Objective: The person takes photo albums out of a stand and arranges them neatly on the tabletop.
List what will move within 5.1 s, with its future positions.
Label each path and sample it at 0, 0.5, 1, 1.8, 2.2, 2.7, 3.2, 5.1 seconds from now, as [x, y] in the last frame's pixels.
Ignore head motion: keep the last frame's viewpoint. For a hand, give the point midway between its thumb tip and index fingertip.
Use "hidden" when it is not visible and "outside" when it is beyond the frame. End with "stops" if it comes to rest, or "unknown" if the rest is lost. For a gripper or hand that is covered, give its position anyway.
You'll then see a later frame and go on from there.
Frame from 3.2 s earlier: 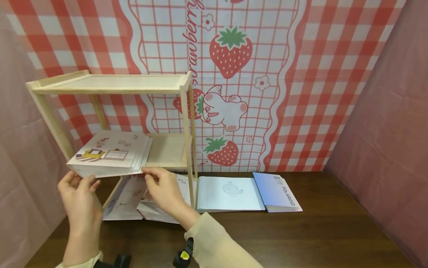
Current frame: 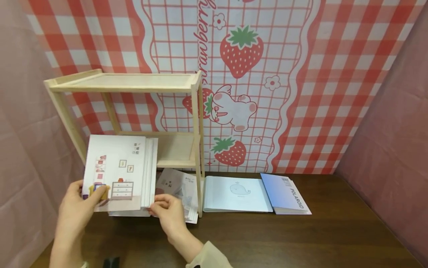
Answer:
white photo album with yellow armchair cover: [120, 172] [115, 184] [109, 194] [99, 209] [100, 216] [102, 224] [102, 230] [107, 244]
left hand: [101, 182] [95, 183] [90, 184] [81, 196] [81, 201] [84, 207] [85, 211] [98, 232]
right hand: [155, 201] [153, 209] [147, 220] [138, 236] [136, 242] [133, 250] unknown

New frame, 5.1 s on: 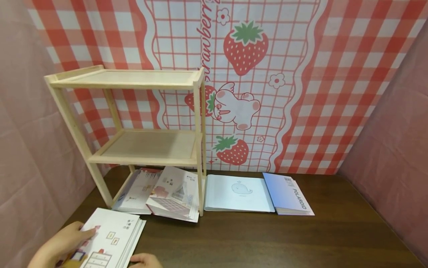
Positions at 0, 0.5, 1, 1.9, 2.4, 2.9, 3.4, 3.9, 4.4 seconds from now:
left hand: [99, 229] [100, 228] [101, 229] [99, 216] [114, 204] [137, 198] [153, 194] [155, 195] [160, 194]
right hand: [134, 266] [131, 266] [132, 264] [147, 235] [174, 211] [188, 205] [201, 207] stops

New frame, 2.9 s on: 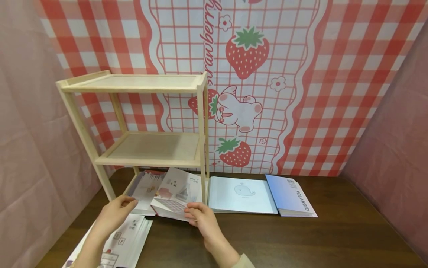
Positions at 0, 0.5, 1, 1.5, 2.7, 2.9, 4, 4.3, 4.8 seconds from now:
white photo album with pink armchair cover: [179, 194] [178, 194] [179, 194] [178, 195] [175, 203] [175, 204] [173, 213] [174, 215] [172, 221]
left hand: [142, 198] [157, 195] [160, 195] [164, 195] [162, 203] [162, 205] [164, 204] [163, 206] [160, 208]
right hand: [192, 206] [205, 208] [204, 210] [204, 209] [201, 217] [201, 218] [202, 219] [204, 218] [201, 222]

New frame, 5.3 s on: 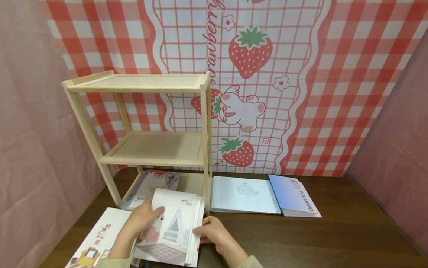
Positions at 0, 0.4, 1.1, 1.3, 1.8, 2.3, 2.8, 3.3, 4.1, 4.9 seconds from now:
white photo album with pink armchair cover: [171, 226] [166, 234] [162, 244] [161, 245] [164, 248] [162, 247] [162, 247] stops
left hand: [160, 203] [158, 210] [152, 226] [153, 227] [155, 233] [155, 227] [153, 226] [153, 225] [137, 204] [135, 201]
right hand: [201, 228] [197, 234] [193, 250] [193, 253] [196, 249] [196, 249] [195, 249] [195, 247] [189, 210] [185, 201]

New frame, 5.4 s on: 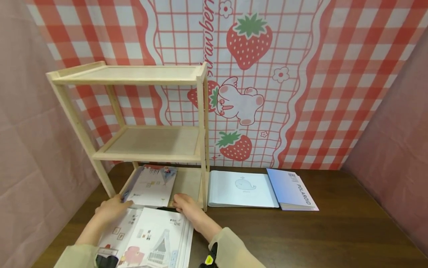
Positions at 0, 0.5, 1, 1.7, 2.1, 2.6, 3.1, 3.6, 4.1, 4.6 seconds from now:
white photo album with blue spine: [150, 186] [151, 186] [156, 186] [157, 184] [157, 185] [156, 192] [156, 199] [159, 212] [163, 223] [167, 232]
left hand: [133, 197] [133, 196] [139, 193] [142, 188] [145, 188] [137, 194] [136, 203] [140, 206] [144, 207] [147, 216]
right hand: [181, 194] [177, 195] [179, 195] [184, 188] [186, 191] [185, 194] [183, 200] [187, 208] [192, 220] [196, 230]

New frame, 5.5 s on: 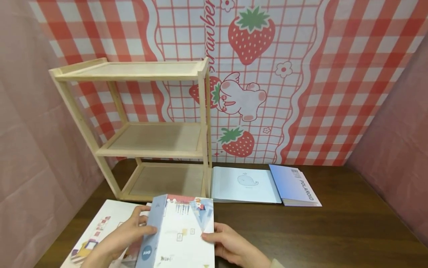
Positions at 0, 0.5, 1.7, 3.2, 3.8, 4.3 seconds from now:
white photo album with blue spine: [178, 236] [188, 238] [214, 241] [222, 245] stops
left hand: [159, 216] [171, 219] [194, 221] [205, 233] [207, 234] [208, 235]
right hand: [203, 232] [214, 233] [236, 235] [244, 240] stops

